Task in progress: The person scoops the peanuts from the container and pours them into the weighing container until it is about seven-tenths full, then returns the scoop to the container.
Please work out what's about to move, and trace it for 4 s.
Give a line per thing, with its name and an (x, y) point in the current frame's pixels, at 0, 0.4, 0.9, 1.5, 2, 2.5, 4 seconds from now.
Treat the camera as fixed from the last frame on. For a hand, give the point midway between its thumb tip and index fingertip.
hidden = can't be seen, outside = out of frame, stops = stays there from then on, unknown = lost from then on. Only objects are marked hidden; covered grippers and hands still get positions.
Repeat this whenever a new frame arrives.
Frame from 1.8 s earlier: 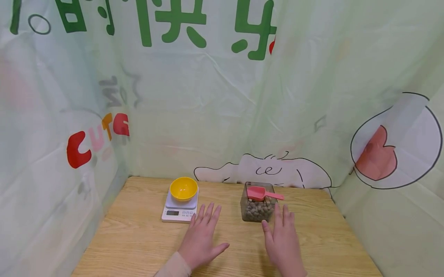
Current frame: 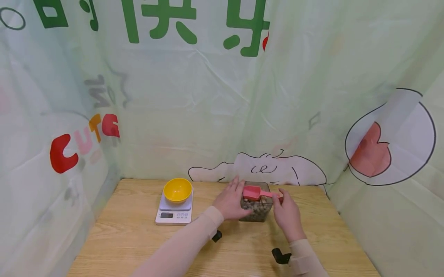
pink plastic scoop: (255, 193) (256, 193) (255, 193) (250, 196) (244, 200) (240, 206) (250, 210)
clear gray peanut container: (255, 204) (255, 204) (254, 204) (249, 207) (244, 212) (242, 218) (242, 218)
left hand: (258, 194) (259, 193) (259, 194) (255, 198) (249, 203) (247, 208) (247, 209)
right hand: (287, 191) (285, 193) (284, 193) (277, 194) (271, 197) (266, 201) (273, 203)

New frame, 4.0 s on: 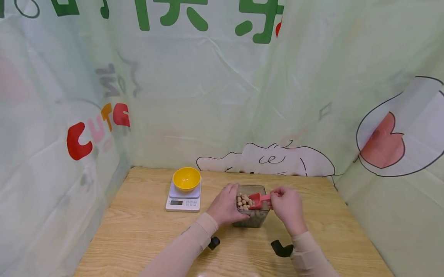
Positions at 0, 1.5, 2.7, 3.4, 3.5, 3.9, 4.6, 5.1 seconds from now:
pink plastic scoop: (258, 200) (253, 200) (253, 201) (251, 201) (249, 201) (251, 200) stops
right hand: (282, 193) (276, 194) (275, 196) (272, 195) (271, 196) (275, 194) (280, 194) (280, 195)

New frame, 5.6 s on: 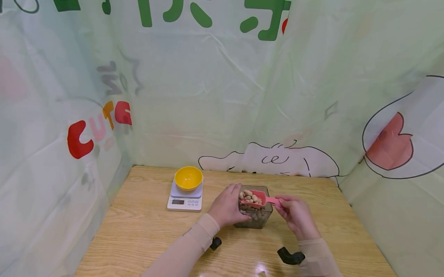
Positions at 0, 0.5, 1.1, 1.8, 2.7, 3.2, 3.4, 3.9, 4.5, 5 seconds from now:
pink plastic scoop: (259, 199) (263, 197) (259, 188) (241, 176) (213, 176) (206, 174) (205, 175) (203, 175) (203, 171) (202, 175)
scoopful of peanuts: (253, 199) (256, 195) (251, 187) (234, 174) (206, 175) (199, 174) (198, 175) (194, 178) (188, 182) (188, 182)
left hand: (257, 200) (257, 200) (257, 200) (239, 193) (207, 179) (200, 178) stops
right hand: (287, 197) (292, 195) (288, 186) (271, 175) (241, 174) (233, 172) (231, 172) (228, 171) stops

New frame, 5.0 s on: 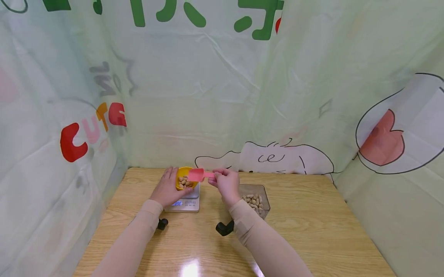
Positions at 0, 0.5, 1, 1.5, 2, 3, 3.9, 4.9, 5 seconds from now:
pink plastic scoop: (199, 175) (199, 175) (217, 173) (244, 181) (259, 191) (261, 199) (257, 202) (254, 203) (254, 203)
left hand: (196, 177) (200, 174) (208, 176) (224, 185) (241, 195) (255, 196) stops
right hand: (224, 171) (228, 171) (248, 172) (275, 180) (290, 189) (284, 193) (283, 194) (279, 194) (278, 194)

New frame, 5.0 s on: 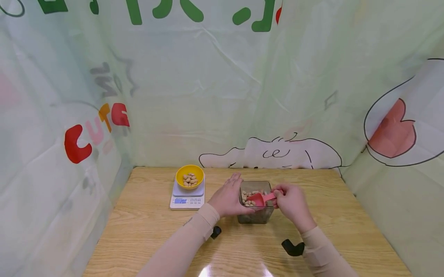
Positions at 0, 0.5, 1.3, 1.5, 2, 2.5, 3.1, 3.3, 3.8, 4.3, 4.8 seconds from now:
right hand: (283, 191) (282, 192) (275, 192) (276, 191) (275, 191) (275, 190) (273, 191) (273, 192) (276, 188) (271, 192) (276, 191)

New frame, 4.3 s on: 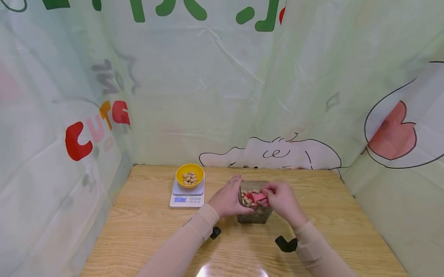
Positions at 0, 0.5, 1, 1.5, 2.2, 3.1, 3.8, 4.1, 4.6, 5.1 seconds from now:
pink plastic scoop: (254, 199) (256, 198) (258, 198) (259, 197) (263, 194) (265, 189) (252, 178) (240, 171) (224, 166) (214, 167)
scoopful of peanuts: hidden hidden (250, 199) (252, 197) (256, 192) (257, 187) (245, 176) (234, 169) (217, 165) (208, 167)
right hand: (272, 192) (276, 191) (282, 191) (286, 191) (292, 191) (293, 186) (281, 175) (269, 168) (251, 164) (240, 164)

